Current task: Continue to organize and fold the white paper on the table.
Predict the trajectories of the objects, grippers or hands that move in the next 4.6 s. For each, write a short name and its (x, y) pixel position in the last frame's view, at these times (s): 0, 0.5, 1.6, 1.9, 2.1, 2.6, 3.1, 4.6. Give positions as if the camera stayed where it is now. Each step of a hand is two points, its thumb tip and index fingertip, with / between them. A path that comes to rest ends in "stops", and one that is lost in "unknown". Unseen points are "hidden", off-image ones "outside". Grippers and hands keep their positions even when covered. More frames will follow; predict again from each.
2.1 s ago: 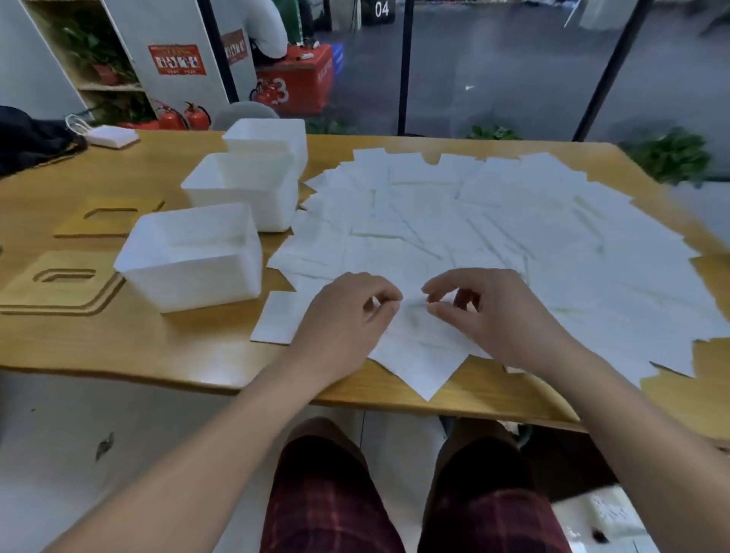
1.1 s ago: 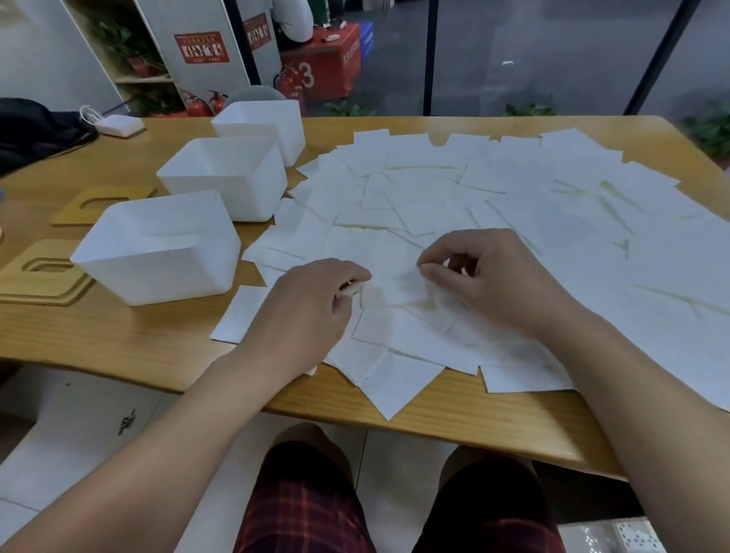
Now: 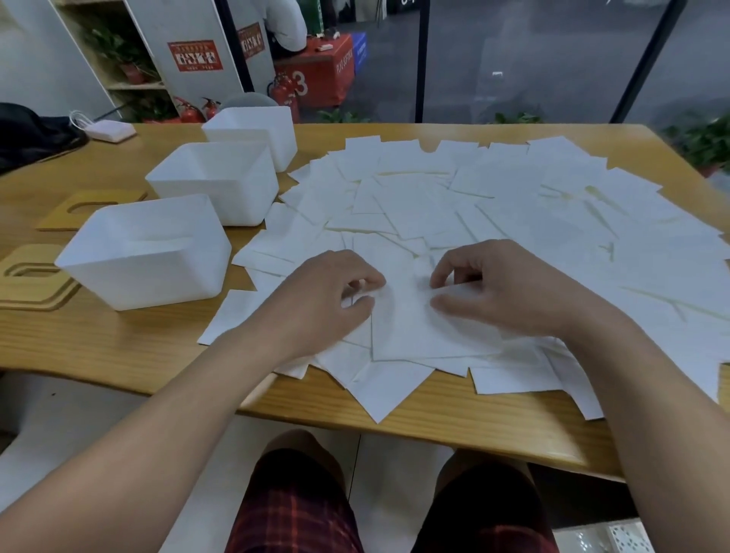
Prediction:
white folded paper napkin: (376, 260) (376, 264) (350, 245) (397, 248) (420, 281) (437, 327) (432, 332) hidden
left hand: (370, 298)/(384, 286) (362, 283)/(364, 276) (314, 237)/(327, 221) (364, 229)/(393, 223) (404, 247)/(428, 226) (391, 290)/(396, 288) (385, 295)/(390, 299) (398, 288)/(411, 290)
right hand: (440, 301)/(441, 296) (442, 295)/(436, 297) (422, 283)/(420, 278) (440, 236)/(430, 203) (444, 245)/(437, 215) (472, 298)/(486, 279) (470, 315)/(475, 298) (476, 301)/(472, 291)

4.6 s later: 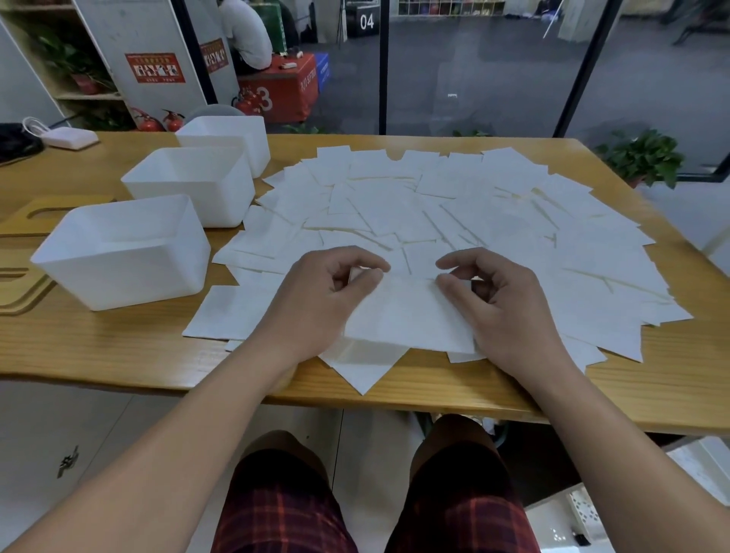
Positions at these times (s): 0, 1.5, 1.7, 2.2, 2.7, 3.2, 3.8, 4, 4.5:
white folded paper napkin: (411, 311) (395, 343) (395, 343) hidden hidden hidden hidden hidden hidden
white folded paper napkin: hidden (364, 248) (399, 297) (399, 336) (394, 345) stops
left hand: (378, 270)/(389, 272) (329, 229)/(339, 234) (363, 262)/(377, 267) (360, 296)/(360, 292) (351, 298)/(353, 291) (356, 304)/(361, 305) stops
right hand: (445, 279)/(441, 271) (426, 287)/(428, 266) (464, 256)/(449, 238) (439, 303)/(439, 275) (438, 300)/(437, 295) (423, 285)/(427, 289) (424, 281)/(432, 291) stops

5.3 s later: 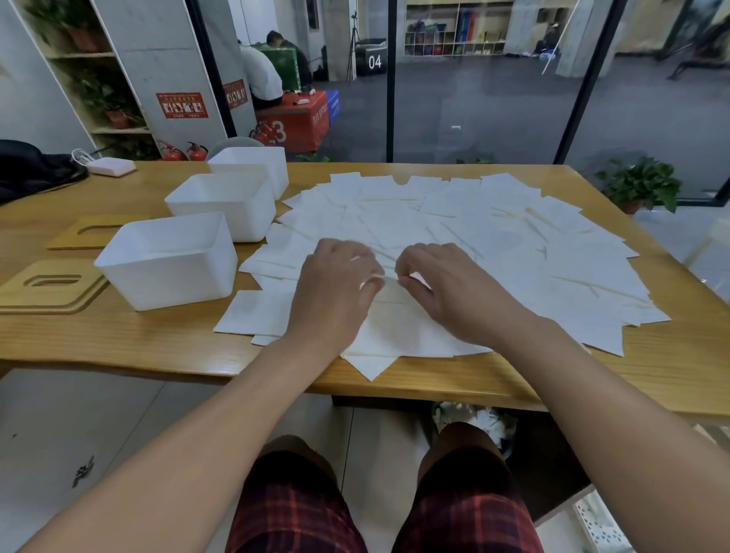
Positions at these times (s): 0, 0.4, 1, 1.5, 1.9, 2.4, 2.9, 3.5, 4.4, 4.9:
white folded paper napkin: (399, 279) (395, 292) (402, 330) (398, 333) (398, 333) (398, 333) hidden hidden hidden hidden
white folded paper napkin: hidden hidden hidden (393, 286) (391, 288) (393, 277) (404, 318) (396, 327) (387, 328) (387, 328)
white folded paper napkin: (257, 312) (257, 312) (257, 312) (257, 312) (257, 312) (257, 312) (257, 312) (257, 312) (259, 317) (282, 318)
left hand: (375, 277)/(378, 266) (363, 267)/(370, 272) (369, 305)/(361, 273) (366, 308)/(364, 298) (368, 307)/(364, 292) (365, 271)/(368, 272) (369, 292)/(366, 276) (346, 293)/(345, 276) (293, 321)/(294, 317) (287, 298)/(292, 302)
right hand: (404, 279)/(407, 279) (440, 264)/(438, 272) (441, 312)/(439, 300) (398, 295)/(406, 293) (408, 285)/(406, 295) (419, 285)/(418, 281) (448, 293)/(452, 275) (435, 310)/(444, 296) (423, 325)/(432, 324) (427, 320)/(433, 323)

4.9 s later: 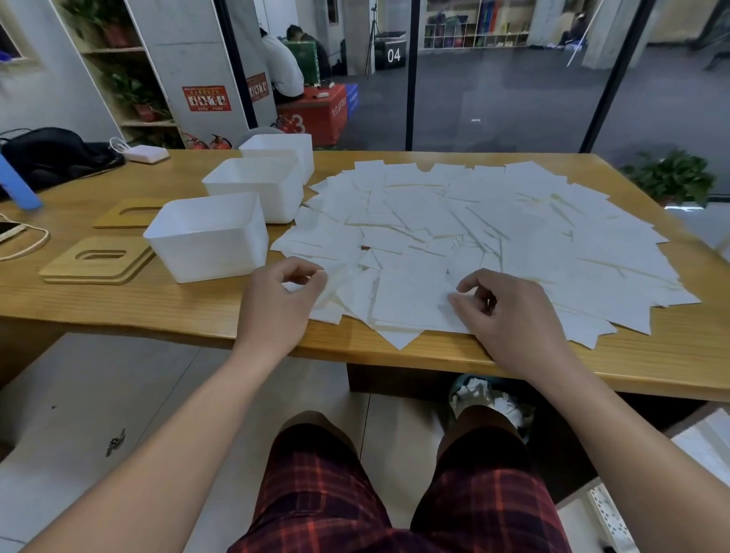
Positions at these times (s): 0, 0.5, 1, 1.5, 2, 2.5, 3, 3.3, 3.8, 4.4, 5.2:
white folded paper napkin: (319, 285) (393, 283) (421, 296) (433, 279) (425, 301) (415, 300) (415, 300) (415, 300) hidden hidden hidden
white folded paper napkin: hidden hidden hidden hidden hidden (356, 286) (344, 279) (359, 249) (438, 295) (424, 301) (417, 302)
left hand: (322, 270)/(326, 273) (441, 320)/(447, 313) (396, 283)/(395, 274) (406, 255)/(406, 237) (393, 272)/(386, 253) (372, 281)/(354, 275) (324, 253)/(328, 254) (330, 232)/(335, 229) (409, 269)/(408, 265) (390, 273)/(387, 262) (325, 296)/(326, 302)
right hand: (455, 293)/(461, 296) (438, 268)/(436, 258) (454, 271)/(453, 252) (465, 266)/(467, 270) (458, 297)/(471, 270) (446, 306)/(448, 297) (445, 305)/(445, 297) (450, 291)/(452, 274) (478, 283)/(486, 253) (460, 293)/(468, 274) (455, 300)/(454, 297)

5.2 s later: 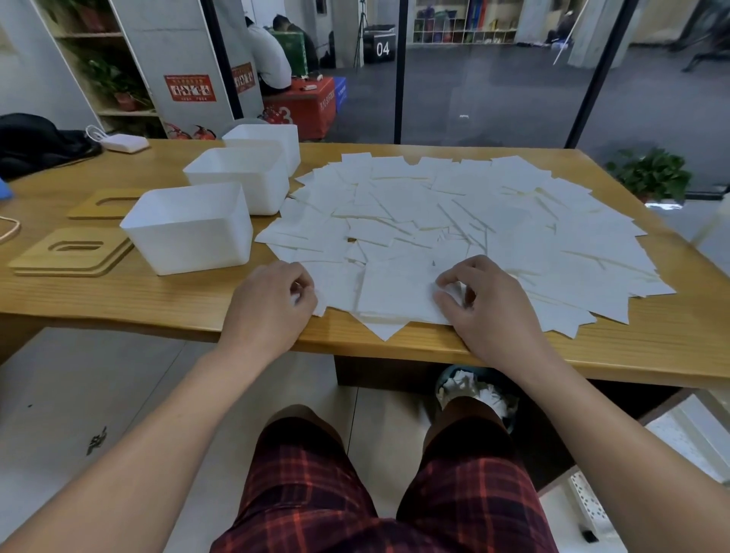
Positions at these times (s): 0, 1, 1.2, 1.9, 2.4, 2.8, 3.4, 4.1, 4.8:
white folded paper napkin: (306, 292) (349, 251) (425, 272) (412, 294) (401, 294) (401, 294) (401, 294) hidden hidden
white folded paper napkin: hidden hidden hidden hidden (333, 283) (331, 282) (319, 269) (425, 287) (399, 290)
left hand: (310, 288)/(311, 294) (323, 245)/(332, 248) (370, 261)/(379, 251) (380, 264)/(371, 242) (330, 274)/(337, 264) (342, 276)/(339, 268) (297, 238)/(296, 243) (410, 263)/(405, 246) (341, 255)/(341, 248)
right hand: (440, 291)/(440, 288) (432, 285)/(442, 241) (428, 272)/(446, 218) (446, 286)/(457, 259) (440, 290)/(441, 281) (438, 292)/(439, 286) (437, 293)/(438, 287) (462, 272)/(470, 238) (449, 281)/(456, 267)

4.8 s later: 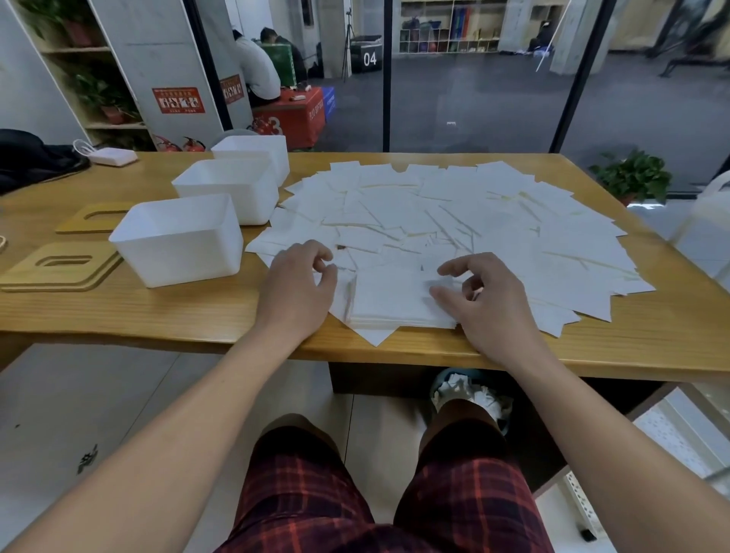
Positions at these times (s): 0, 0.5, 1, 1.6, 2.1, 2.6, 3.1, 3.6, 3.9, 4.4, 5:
white folded paper napkin: (374, 334) (374, 334) (374, 334) (374, 334) (358, 315) (289, 240) (403, 277) (403, 296) hidden hidden hidden
left hand: (330, 262)/(330, 255) (345, 277)/(325, 273) (345, 278)/(322, 280) (328, 272)/(314, 281) (349, 272)/(336, 261) (255, 224)/(263, 220) (372, 263)/(369, 257) (365, 285)/(359, 263) (392, 287)/(380, 265) (399, 290)/(385, 275) (381, 305)/(364, 238)
right hand: (437, 285)/(443, 271) (418, 305)/(423, 301) (419, 305)/(422, 304) (419, 305)/(423, 305) (419, 305)/(423, 305) (419, 302)/(423, 301) (443, 269)/(451, 242) (435, 290)/(446, 261) (417, 299)/(424, 268) (419, 302)/(423, 254) (417, 291)/(425, 256)

